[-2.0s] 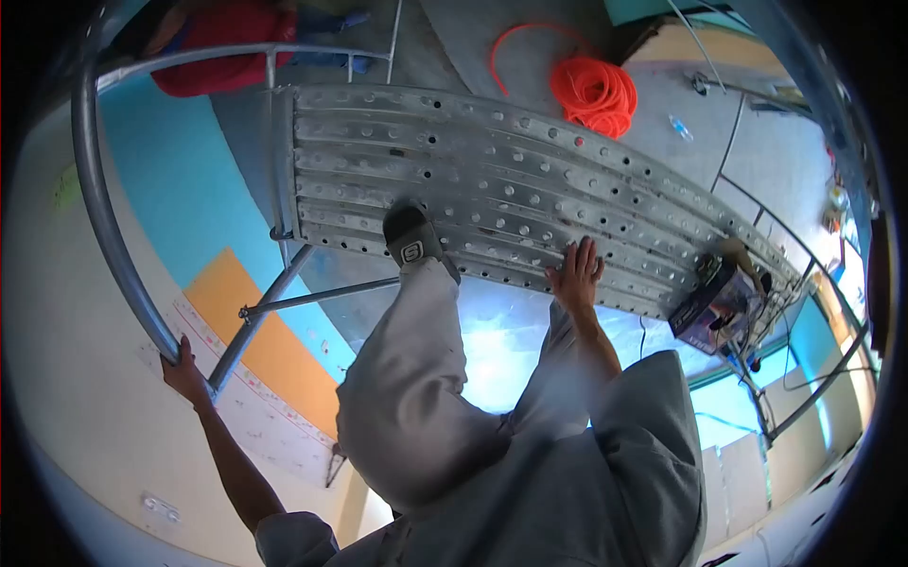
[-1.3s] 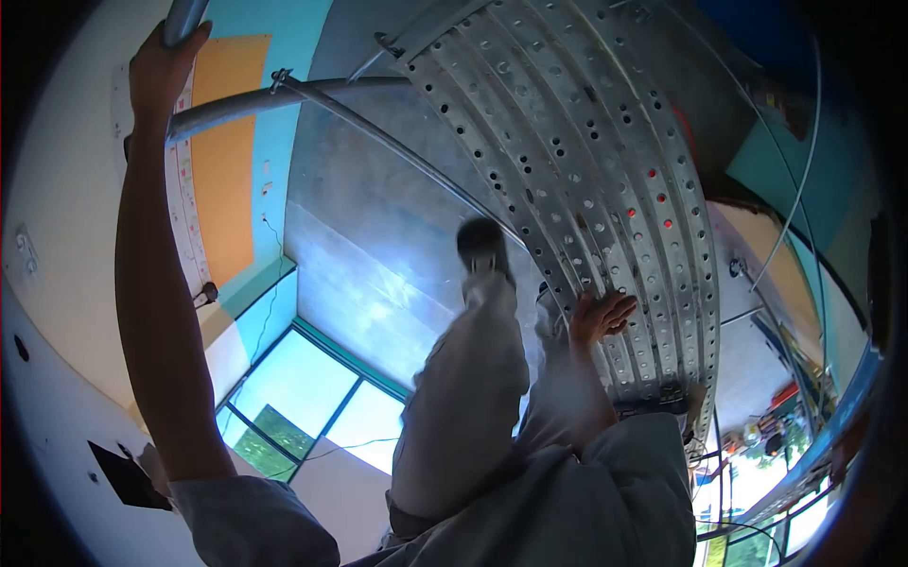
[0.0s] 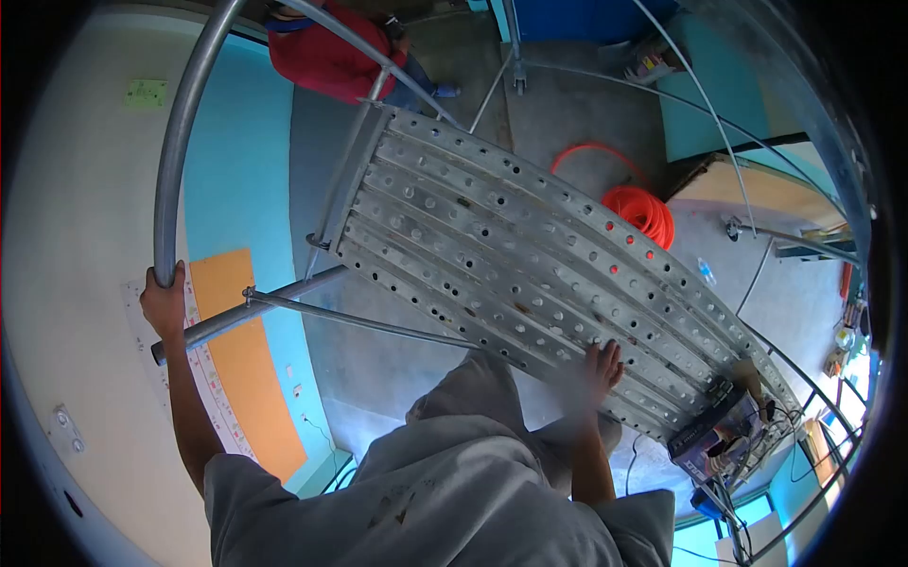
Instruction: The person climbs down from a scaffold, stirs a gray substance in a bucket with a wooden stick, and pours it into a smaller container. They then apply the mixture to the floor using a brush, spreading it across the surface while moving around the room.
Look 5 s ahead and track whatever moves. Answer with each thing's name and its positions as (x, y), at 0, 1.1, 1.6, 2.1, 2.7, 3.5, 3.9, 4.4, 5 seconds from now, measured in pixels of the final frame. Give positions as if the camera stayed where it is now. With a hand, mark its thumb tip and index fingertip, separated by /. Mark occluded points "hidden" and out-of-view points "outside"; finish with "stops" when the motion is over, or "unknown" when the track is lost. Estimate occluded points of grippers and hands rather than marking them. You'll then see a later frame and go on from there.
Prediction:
left hand: (177, 262)/(166, 276) (167, 271)/(147, 269) unknown
right hand: (570, 364)/(599, 347) (589, 366)/(603, 358) unknown

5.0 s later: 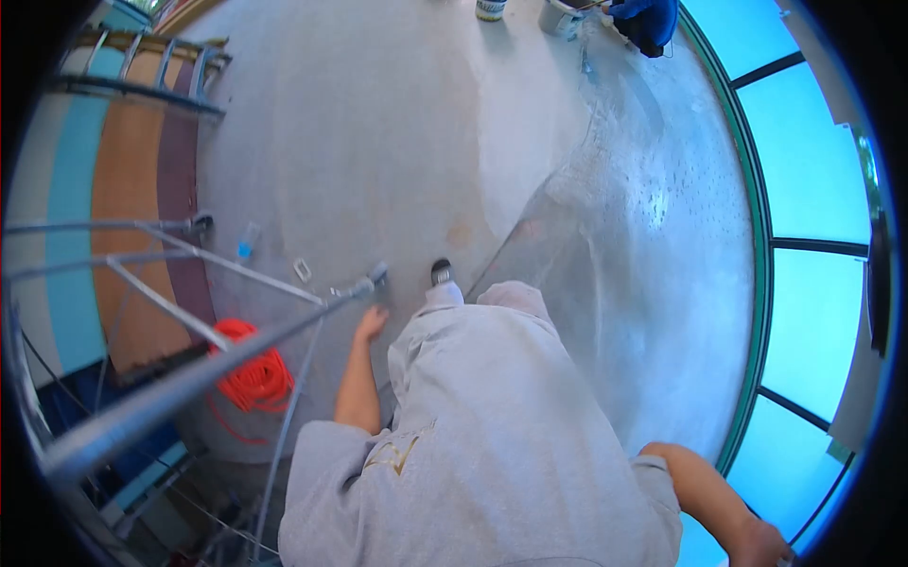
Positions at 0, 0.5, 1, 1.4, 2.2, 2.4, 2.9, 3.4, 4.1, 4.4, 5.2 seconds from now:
small green paint can with white handle: (491, 7) (491, 7) (491, 7) (491, 7) (491, 7) (491, 7) (491, 7) (490, 3) (535, 20) (574, 35) (576, 42)
wide brush with yellow handle: hidden hidden hidden outside outside outside outside (582, 76) (574, 94) stops
left hand: (388, 313)/(385, 311) (405, 48)/(401, 50) (423, 35)/(421, 42) outside outside outside outside (487, 0)/(487, 3) (533, 11)/(534, 12) (568, 22)/(569, 24) (569, 27)/(566, 27)

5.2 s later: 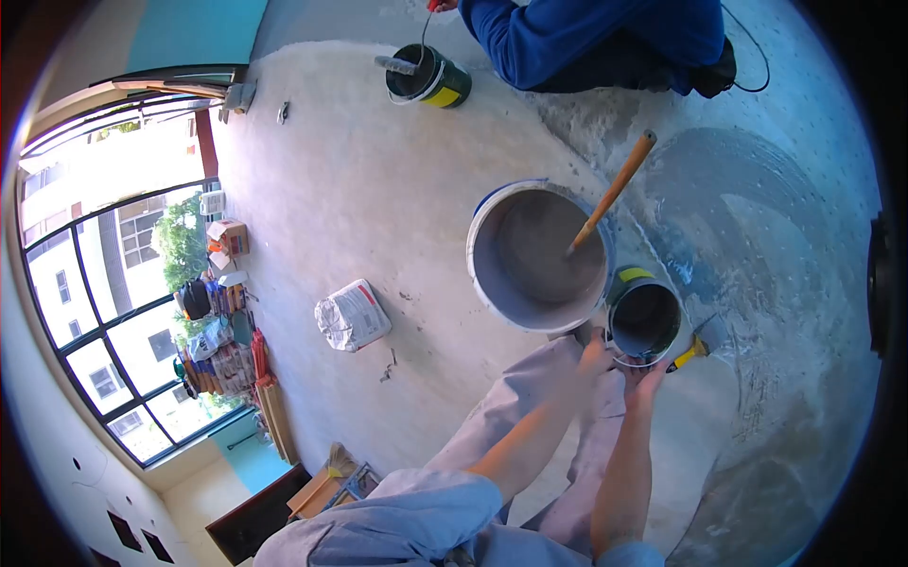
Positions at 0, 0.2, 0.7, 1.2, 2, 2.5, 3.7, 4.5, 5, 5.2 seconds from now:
small green paint can with white handle: (643, 313) (638, 317) (637, 320) (638, 321) (644, 313) (668, 300) (716, 242) (743, 204) (725, 194) (725, 192)
large white bucket with blue handle: (542, 257) (542, 257) (542, 257) (542, 257) (540, 257) (541, 260) (570, 254) (619, 236) (637, 227) (640, 225)
wooden stirring stick: (611, 193) (611, 193) (600, 177) (518, 157) (424, 290) (435, 295) (447, 304) (492, 308) (534, 310) (531, 303)
left hand: (614, 349)/(605, 332) (603, 355)/(598, 336) (641, 252)/(638, 204) (543, 173)/(487, 154) (454, 267)/(457, 268) (461, 264)/(453, 265) (497, 276)/(492, 271) (566, 258)/(538, 252) (610, 247)/(575, 241) (613, 243)/(578, 237)
right hand: (668, 358)/(649, 348) (666, 357)/(648, 348) (659, 354)/(652, 355) (660, 354)/(660, 354) (668, 336)/(673, 332) (686, 324)/(694, 320) (733, 242)/(731, 245) (730, 196)/(735, 194) (714, 185)/(712, 184) (717, 185)/(715, 185)

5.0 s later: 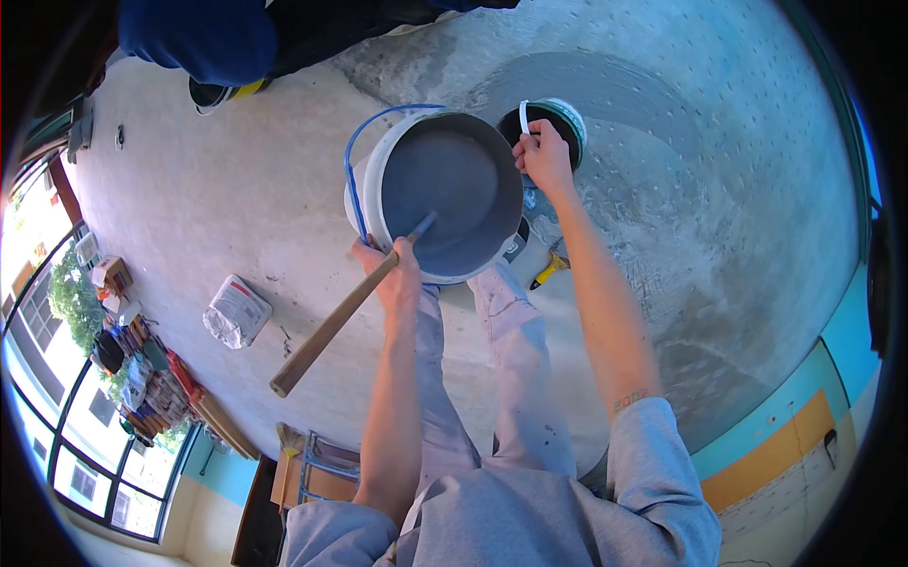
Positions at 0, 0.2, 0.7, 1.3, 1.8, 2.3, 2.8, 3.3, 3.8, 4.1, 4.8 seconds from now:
small green paint can with white handle: (548, 135) (547, 133) (569, 129) (576, 133) (578, 135) (555, 144) (564, 166) (579, 172) stops
large white bucket with blue handle: (437, 197) (439, 194) (450, 185) (456, 176) (453, 180) (441, 192) (434, 195) (405, 198) (391, 198) (390, 202) (426, 197)
wooden stirring stick: (352, 303) (348, 298) (375, 285) (448, 249) (410, 273) (338, 286) (329, 285) (329, 300) (355, 302) (341, 301) (419, 337)
left hand: (398, 239)/(368, 236) (400, 234)/(369, 232) (426, 219)/(391, 216) (463, 198)/(419, 197) (446, 208)/(403, 204) (391, 226)/(362, 221) (378, 231)/(352, 224) (364, 237)/(335, 234) (365, 251)/(335, 234) (362, 262)/(339, 236) (336, 205)/(340, 206)
right hand: (525, 136)/(525, 133) (528, 136)/(528, 134) (531, 141)/(530, 134) (539, 137)/(542, 131) (544, 142)/(545, 137) (555, 149)/(553, 145) (597, 163)/(595, 159) (380, 268)/(380, 236) (351, 262)/(383, 245) (341, 259)/(372, 244) (386, 257)/(400, 249)

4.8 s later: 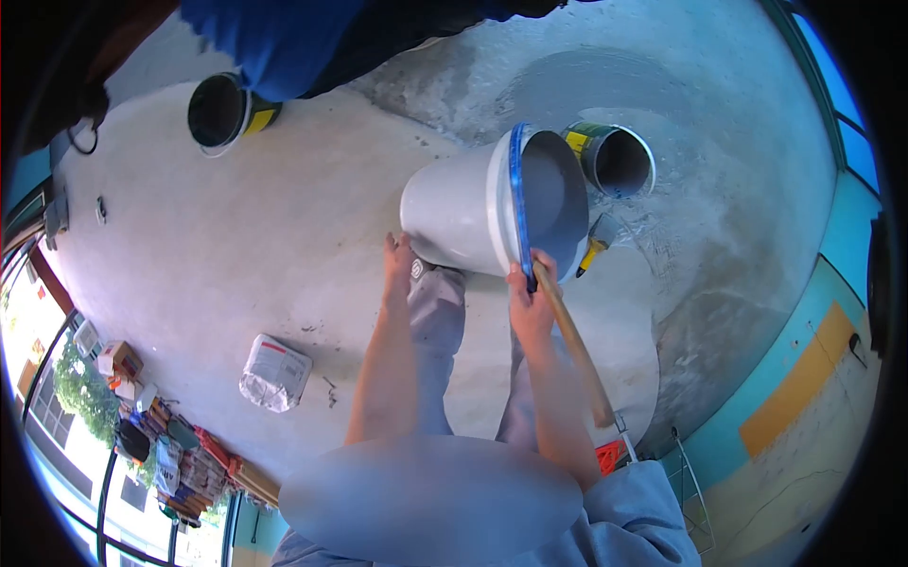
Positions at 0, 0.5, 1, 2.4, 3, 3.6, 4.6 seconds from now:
large white bucket with blue handle: (497, 206) (499, 202) (530, 229) (554, 222) (555, 225) (556, 223) (500, 215)
wooden stirring stick: (569, 333) (667, 305) (777, 316) (827, 303) (834, 292) (833, 288) (656, 347)
left hand: (400, 231)/(398, 232) (413, 233)/(418, 234) (447, 268)/(451, 269) (481, 277)/(488, 281) (484, 286)/(489, 288) (485, 282)/(487, 284) (413, 211)/(424, 207)
right hand: (515, 267)/(527, 256) (557, 279)/(567, 274) (626, 311)/(634, 302) (695, 281)/(695, 273) (701, 278)/(702, 269) (699, 279)/(701, 270) (539, 298)/(544, 302)

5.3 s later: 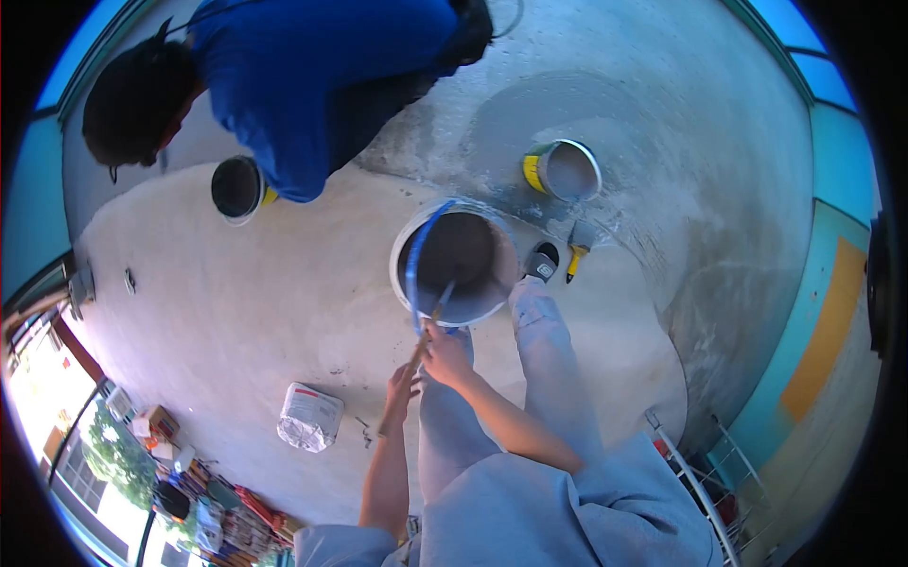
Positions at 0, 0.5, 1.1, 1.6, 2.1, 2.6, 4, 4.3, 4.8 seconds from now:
small green paint can with white handle: (563, 170) (563, 170) (559, 168) (565, 174) (632, 217) hidden (810, 259) (812, 267) (808, 294)
wide brush with yellow handle: (579, 248) (579, 248) (586, 250) (686, 299) (683, 425) (702, 424) (790, 369) (791, 364) (783, 378)
wooden stirring stick: (413, 363) (513, 258) hidden hidden hidden hidden hidden hidden hidden
left hand: (408, 367)/(410, 364) (596, 235)/(583, 228) (589, 165)/(589, 169) (601, 162)/(603, 171) (723, 208)/(718, 213) (794, 277)/(791, 274) (822, 277)/(820, 274) (822, 283)/(821, 280) (819, 305)/(818, 302)
right hand: (423, 345)/(431, 322) (579, 296)/(583, 295) (578, 270)/(580, 271) (676, 325)/(672, 327) (673, 434)/(667, 438) (701, 426)/(693, 429) (790, 368)/(789, 366) (792, 365)/(790, 363) (785, 379)/(783, 377)

